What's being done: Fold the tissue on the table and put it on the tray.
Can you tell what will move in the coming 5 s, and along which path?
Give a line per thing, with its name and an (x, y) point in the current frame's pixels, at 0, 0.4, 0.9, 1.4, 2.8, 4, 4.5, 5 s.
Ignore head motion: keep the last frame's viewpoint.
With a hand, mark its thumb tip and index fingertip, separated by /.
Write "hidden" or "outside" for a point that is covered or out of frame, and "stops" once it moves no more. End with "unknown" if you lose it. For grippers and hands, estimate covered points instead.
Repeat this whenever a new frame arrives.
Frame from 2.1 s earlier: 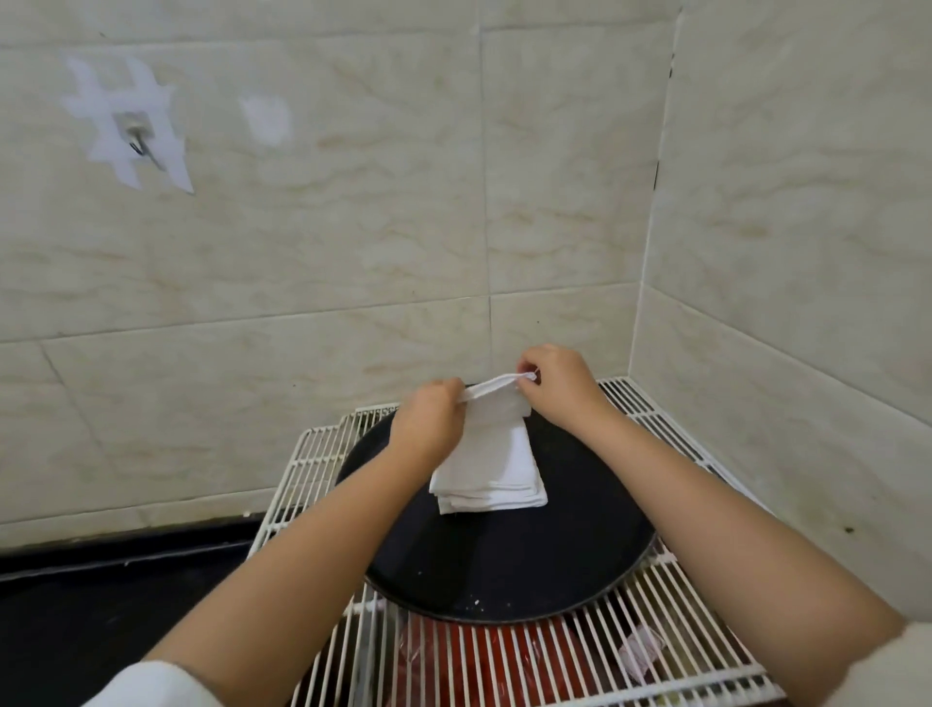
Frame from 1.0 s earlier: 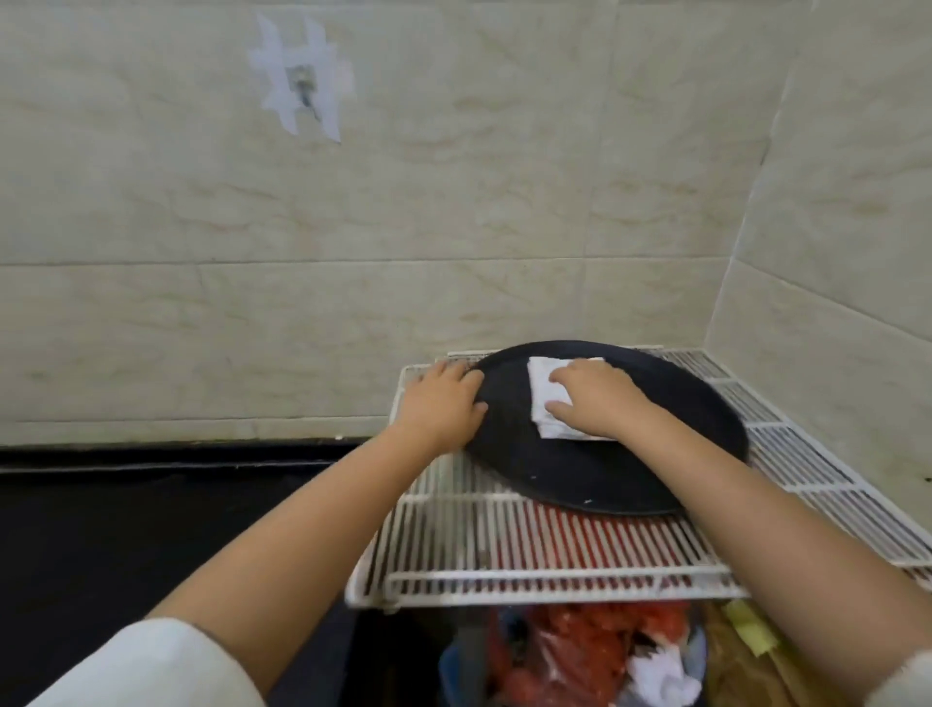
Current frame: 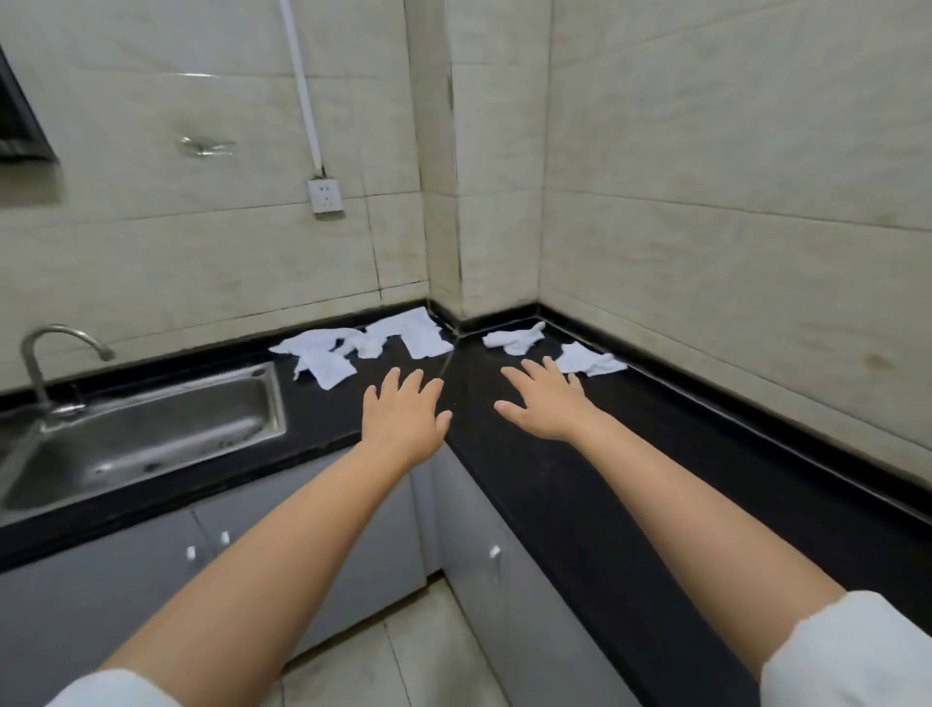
white tissue: (587, 360) (587, 360) (587, 360) (585, 371) (559, 362) (546, 472) (555, 460) (567, 452)
left hand: (446, 405)/(437, 373) (425, 322)/(421, 307) (493, 331)/(501, 324) (517, 356)/(526, 351) (531, 308)/(525, 322) (539, 400)/(539, 406) (547, 390)/(546, 398) (544, 384)/(547, 393)
right hand: (497, 403)/(503, 366) (479, 331)/(488, 315) (542, 353)/(558, 349) (570, 364)/(574, 369) (590, 341)/(593, 344) (594, 460)/(590, 467) (597, 449)/(593, 451) (598, 441)/(612, 438)

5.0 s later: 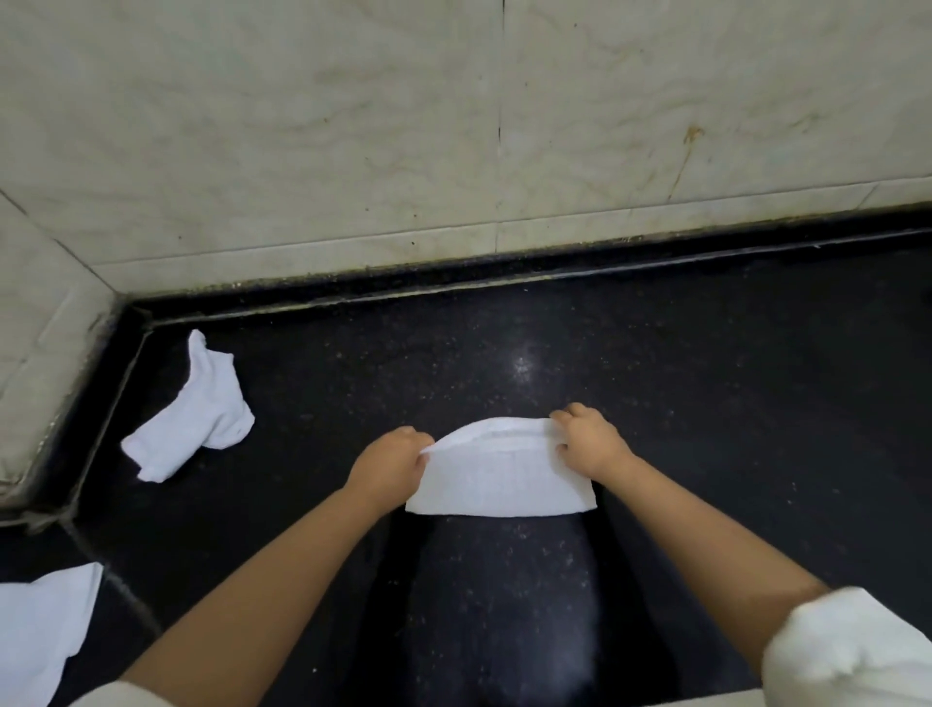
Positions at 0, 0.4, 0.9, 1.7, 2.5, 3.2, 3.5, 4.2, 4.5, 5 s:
white tissue: (499, 469) (490, 465) (475, 453) (482, 481) (414, 474) (412, 484) (453, 510) outside hidden hidden
left hand: (424, 446)/(429, 446) (415, 430)/(421, 426) (397, 424)/(403, 429) (409, 519)/(417, 512) (385, 489)/(376, 461) (431, 561)/(422, 535) (432, 560)/(434, 553) outside outside outside
right hand: (566, 438)/(554, 413) (580, 438)/(576, 451) (548, 411)/(543, 419) (579, 491)/(594, 484) (451, 481)/(454, 491) (502, 541)/(482, 525) (514, 515)/(496, 506) outside outside outside

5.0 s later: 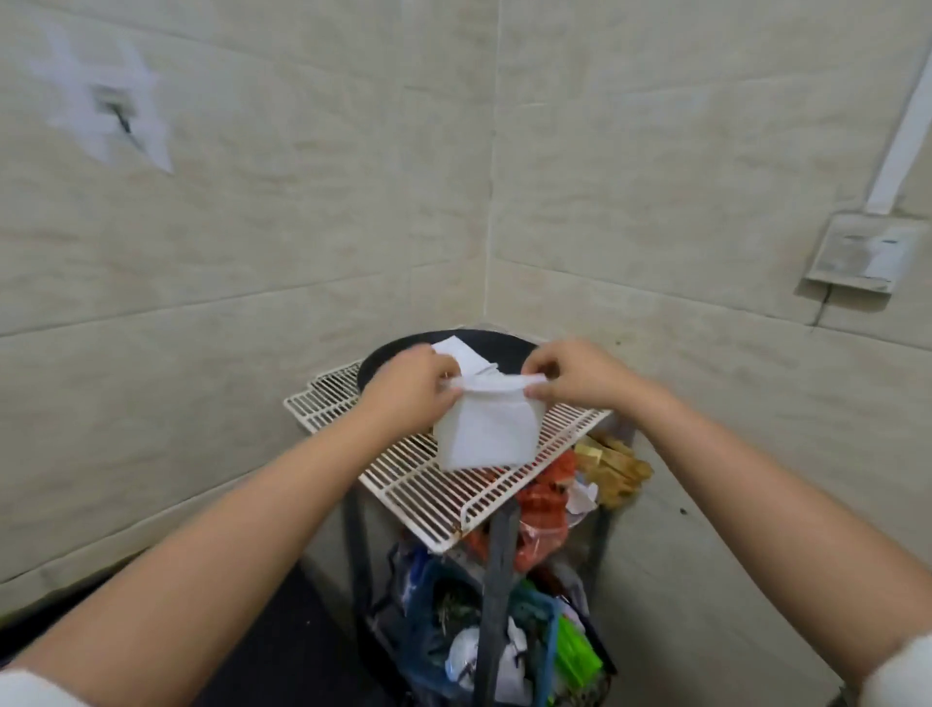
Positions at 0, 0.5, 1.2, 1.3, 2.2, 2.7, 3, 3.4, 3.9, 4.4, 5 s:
white tissue: (491, 421) (535, 275) (578, 301) (578, 301) hidden hidden hidden hidden hidden hidden hidden
left hand: (457, 380)/(455, 376) (441, 324)/(439, 320) (430, 383)/(409, 361) (402, 394)/(370, 370) unknown
right hand: (527, 387)/(520, 383) (483, 319)/(473, 319) (469, 358)/(454, 342) (440, 359)/(421, 338) unknown

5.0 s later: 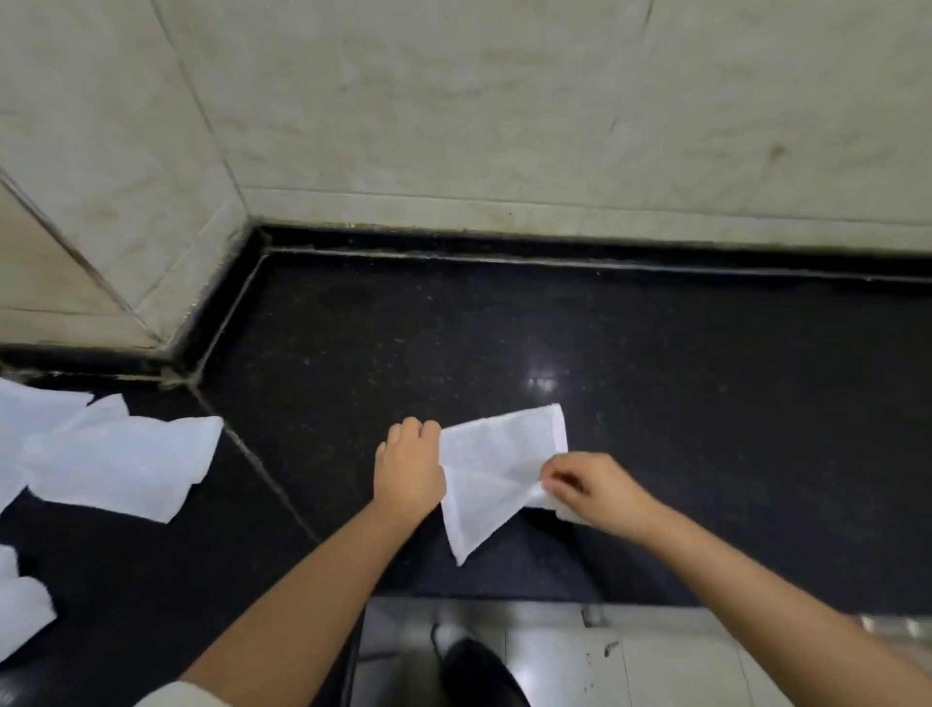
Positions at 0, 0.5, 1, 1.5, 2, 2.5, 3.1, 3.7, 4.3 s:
white tissue: (499, 469) (507, 510) (517, 488) (556, 342) (580, 542) (570, 534) (567, 417) (563, 478) (521, 458)
left hand: (421, 454)/(433, 429) (476, 653)/(467, 632) (468, 484)/(460, 497) (475, 377)/(465, 383) (500, 498)/(502, 503) (493, 478)/(490, 473) (483, 468)/(476, 478) (566, 467)/(539, 428) (478, 478)/(451, 454)
right hand: (547, 480)/(543, 488) (596, 574)/(582, 558) (618, 464)/(599, 462) (667, 375)/(660, 386) (668, 501)/(655, 507) (641, 480)/(628, 474) (668, 447)/(663, 445) (649, 494)/(659, 502) (534, 460)/(531, 457)

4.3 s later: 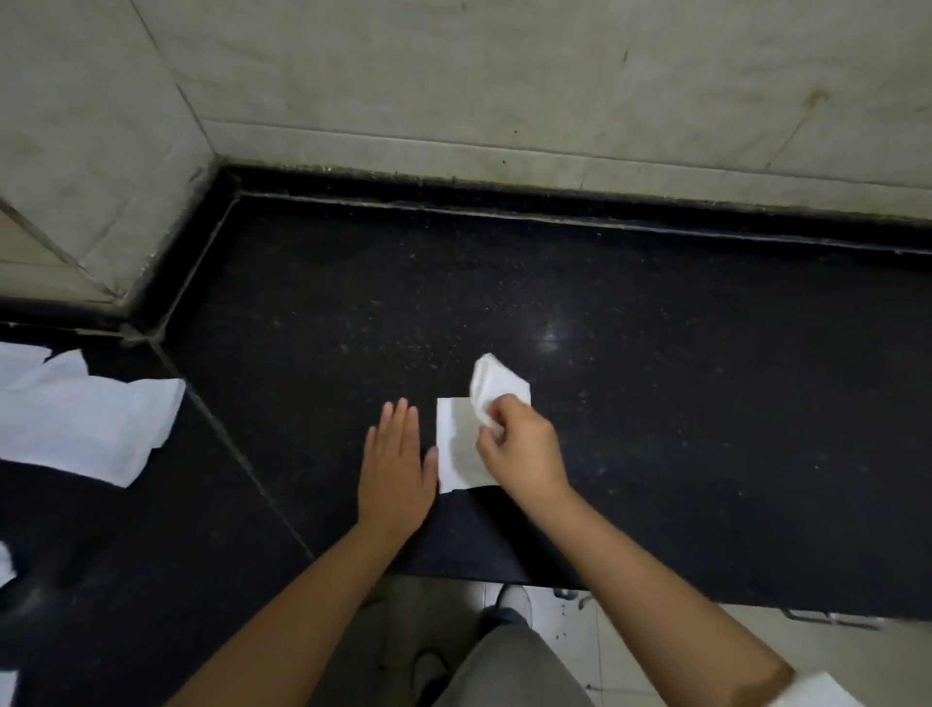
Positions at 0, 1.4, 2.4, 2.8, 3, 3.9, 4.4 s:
white tissue: (479, 424) (724, 530) outside outside outside outside hidden
left hand: (433, 445)/(409, 417) (686, 518)/(696, 507) outside outside outside outside outside
right hand: (491, 427)/(489, 424) (806, 539)/(780, 518) outside outside outside outside outside

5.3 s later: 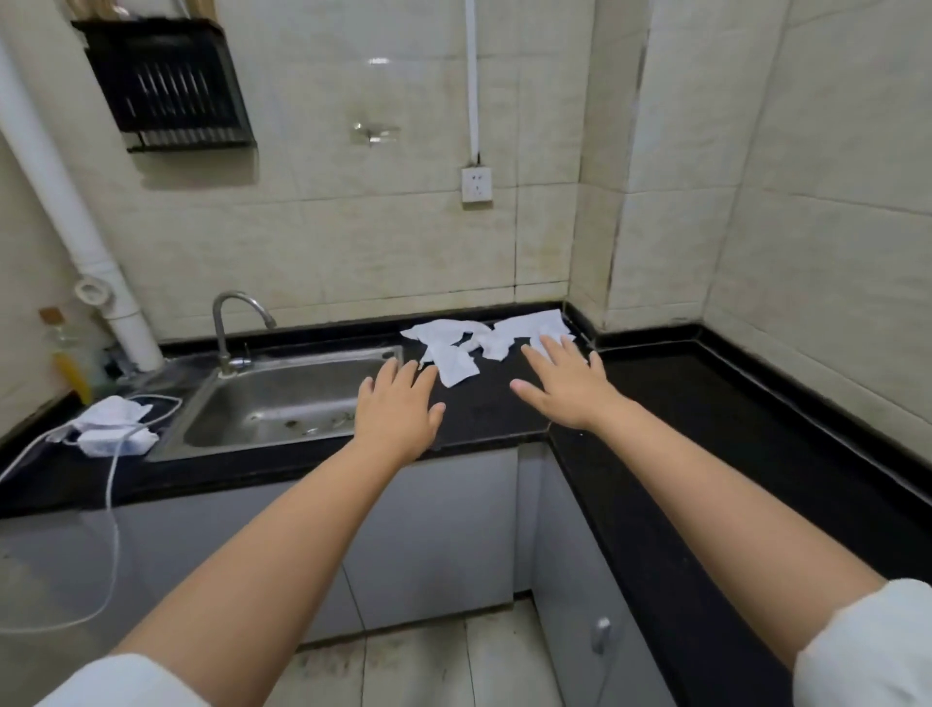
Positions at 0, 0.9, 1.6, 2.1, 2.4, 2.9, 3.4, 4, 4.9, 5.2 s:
white tissue: (451, 363) (451, 363) (442, 363) (556, 349) (677, 348) (665, 513) (676, 529) (680, 524) (720, 525) (722, 527)
left hand: (439, 397)/(430, 359) (452, 385)/(446, 385) (427, 347)/(429, 354) (529, 304)/(520, 313) (620, 330)/(612, 338) (627, 463)/(615, 468) (671, 458)/(670, 463) (627, 477)/(649, 473) (684, 483)/(696, 480) (717, 500)/(735, 496)
right hand: (514, 381)/(522, 345) (472, 378)/(470, 369) (470, 357)/(473, 364) (594, 315)/(597, 320) (716, 362)/(723, 374) (712, 559)/(701, 571) (761, 552)/(754, 556) (762, 522)/(753, 525) (762, 573)/(780, 600) (766, 581)/(771, 596)

